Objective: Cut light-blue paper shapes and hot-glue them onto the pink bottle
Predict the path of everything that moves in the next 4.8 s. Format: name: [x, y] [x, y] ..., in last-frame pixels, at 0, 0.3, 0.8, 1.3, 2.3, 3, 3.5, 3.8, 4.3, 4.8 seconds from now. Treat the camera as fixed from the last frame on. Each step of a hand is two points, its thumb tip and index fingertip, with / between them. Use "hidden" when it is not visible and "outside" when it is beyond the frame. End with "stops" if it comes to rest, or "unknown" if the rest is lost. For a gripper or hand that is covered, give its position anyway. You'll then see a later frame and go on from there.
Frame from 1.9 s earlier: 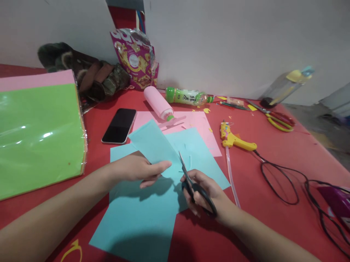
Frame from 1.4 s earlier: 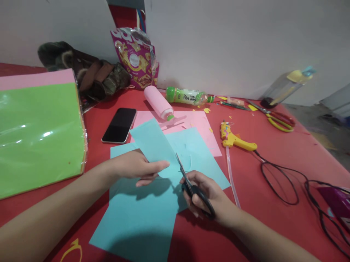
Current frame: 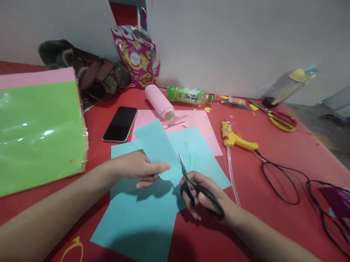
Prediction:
left hand: [173, 167]/[145, 178] [171, 166]/[141, 184] [172, 166]/[140, 185] [175, 167]/[143, 188] [171, 167]/[145, 187] [172, 167]/[142, 186] [172, 167]/[142, 186] [172, 167]/[143, 185] [173, 167]/[141, 179] [175, 170]/[146, 181]
right hand: [199, 194]/[183, 185] [200, 193]/[183, 186] [200, 193]/[183, 186] [209, 194]/[186, 186] [204, 194]/[186, 185] [200, 195]/[185, 185] [197, 195]/[185, 185] [196, 194]/[184, 185] [196, 198]/[184, 185] [197, 197]/[183, 186]

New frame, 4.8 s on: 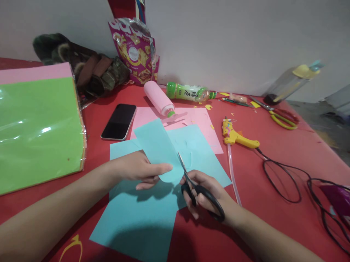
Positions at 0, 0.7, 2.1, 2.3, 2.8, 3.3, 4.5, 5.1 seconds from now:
light-blue paper piece with rounded corners: [159, 149] [160, 150] [160, 151] [160, 152] [164, 158] stops
left hand: [175, 169]/[145, 180] [176, 168]/[149, 177] [173, 168]/[149, 178] [172, 169]/[150, 179] [174, 174]/[154, 184] [176, 173]/[155, 182] [176, 172]/[149, 181] [176, 172]/[150, 181]
right hand: [198, 196]/[183, 185] [198, 197]/[184, 185] [205, 198]/[183, 189] [205, 197]/[183, 189] [201, 200]/[187, 190] [200, 196]/[186, 189] [196, 198]/[184, 187] [196, 198]/[183, 186]

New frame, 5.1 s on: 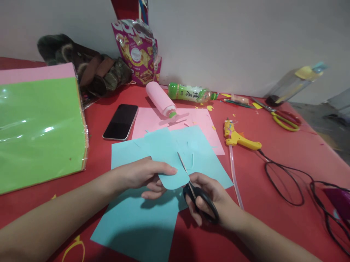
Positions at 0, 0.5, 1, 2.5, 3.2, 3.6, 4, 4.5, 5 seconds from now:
black-handled scissors: [191, 186] [191, 186] [190, 186] [206, 174] [205, 174] [196, 186] [194, 186] [191, 189] [190, 185]
light-blue paper piece with rounded corners: [167, 158] [167, 157] [166, 157] [185, 192] [182, 186] [167, 154] [166, 151] [167, 153] [175, 168]
left hand: [178, 173]/[151, 182] [179, 173]/[151, 182] [177, 173]/[151, 181] [189, 209]/[171, 206] [189, 172]/[177, 182] [171, 143]/[154, 157] [165, 138]/[150, 151] [168, 140]/[151, 154] [176, 153]/[161, 171]
right hand: [198, 199]/[185, 187] [197, 201]/[185, 189] [195, 199]/[184, 186] [188, 186]/[200, 171] [189, 179]/[200, 169] [205, 200]/[194, 179] [205, 201]/[193, 188] [200, 203]/[190, 191] [199, 198]/[191, 186]

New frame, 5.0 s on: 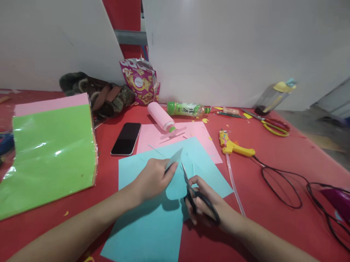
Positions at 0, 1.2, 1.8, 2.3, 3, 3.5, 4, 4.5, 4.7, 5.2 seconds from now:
light-blue paper piece with rounded corners: [176, 176] [182, 183] [182, 184] [181, 183] [179, 183] [179, 183] stops
left hand: [176, 163]/[164, 179] [180, 169]/[170, 187] [182, 169]/[170, 188] [182, 168]/[171, 184] [181, 167]/[171, 183] [180, 168]/[170, 185] [180, 167]/[174, 191] stops

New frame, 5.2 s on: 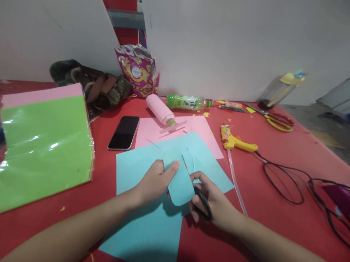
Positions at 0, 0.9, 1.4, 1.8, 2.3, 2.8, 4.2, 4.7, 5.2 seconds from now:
light-blue paper piece with rounded corners: [178, 177] [180, 184] [181, 188] [185, 191] [185, 192] [183, 191] [184, 195] stops
left hand: [182, 162]/[173, 189] [186, 166]/[184, 186] [188, 169]/[185, 188] [188, 170]/[183, 195] [189, 170]/[185, 195] [187, 171]/[184, 189] [193, 173]/[191, 200] [192, 173]/[188, 195] [192, 173]/[189, 194]
right hand: [194, 195]/[191, 185] [205, 191]/[191, 181] [205, 190]/[192, 180] [203, 191]/[191, 183] [201, 191]/[192, 183] [200, 192]/[192, 183] [206, 191]/[193, 183] [202, 191]/[193, 182] [203, 191]/[193, 182]

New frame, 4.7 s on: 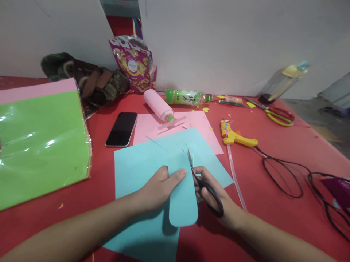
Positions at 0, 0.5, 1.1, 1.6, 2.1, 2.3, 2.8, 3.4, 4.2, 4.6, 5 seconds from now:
black-handled scissors: [196, 178] [196, 178] [196, 177] [196, 177] [195, 178] [195, 178] [194, 177] [207, 167] [207, 173] [204, 176] [201, 174]
light-blue paper piece with rounded corners: [182, 190] [183, 191] [184, 193] [184, 192] [183, 191] [182, 190] [180, 186] [180, 208] [184, 191] [185, 188] [176, 164]
left hand: [191, 169]/[187, 191] [191, 169]/[188, 190] [190, 170]/[189, 194] [189, 170]/[186, 190] [188, 170]/[183, 181] [188, 170]/[182, 178] [188, 168]/[185, 180] [193, 189]/[186, 202] [191, 173]/[185, 186] [189, 174]/[183, 188] [177, 159]/[167, 171]
right hand: [202, 186]/[192, 178] [202, 187]/[192, 178] [201, 186]/[192, 178] [200, 186]/[192, 178] [198, 185]/[193, 178] [198, 186]/[193, 177] [197, 186]/[193, 176] [195, 181]/[204, 162] [192, 181]/[205, 166] [192, 183]/[203, 169] [190, 179]/[198, 170]

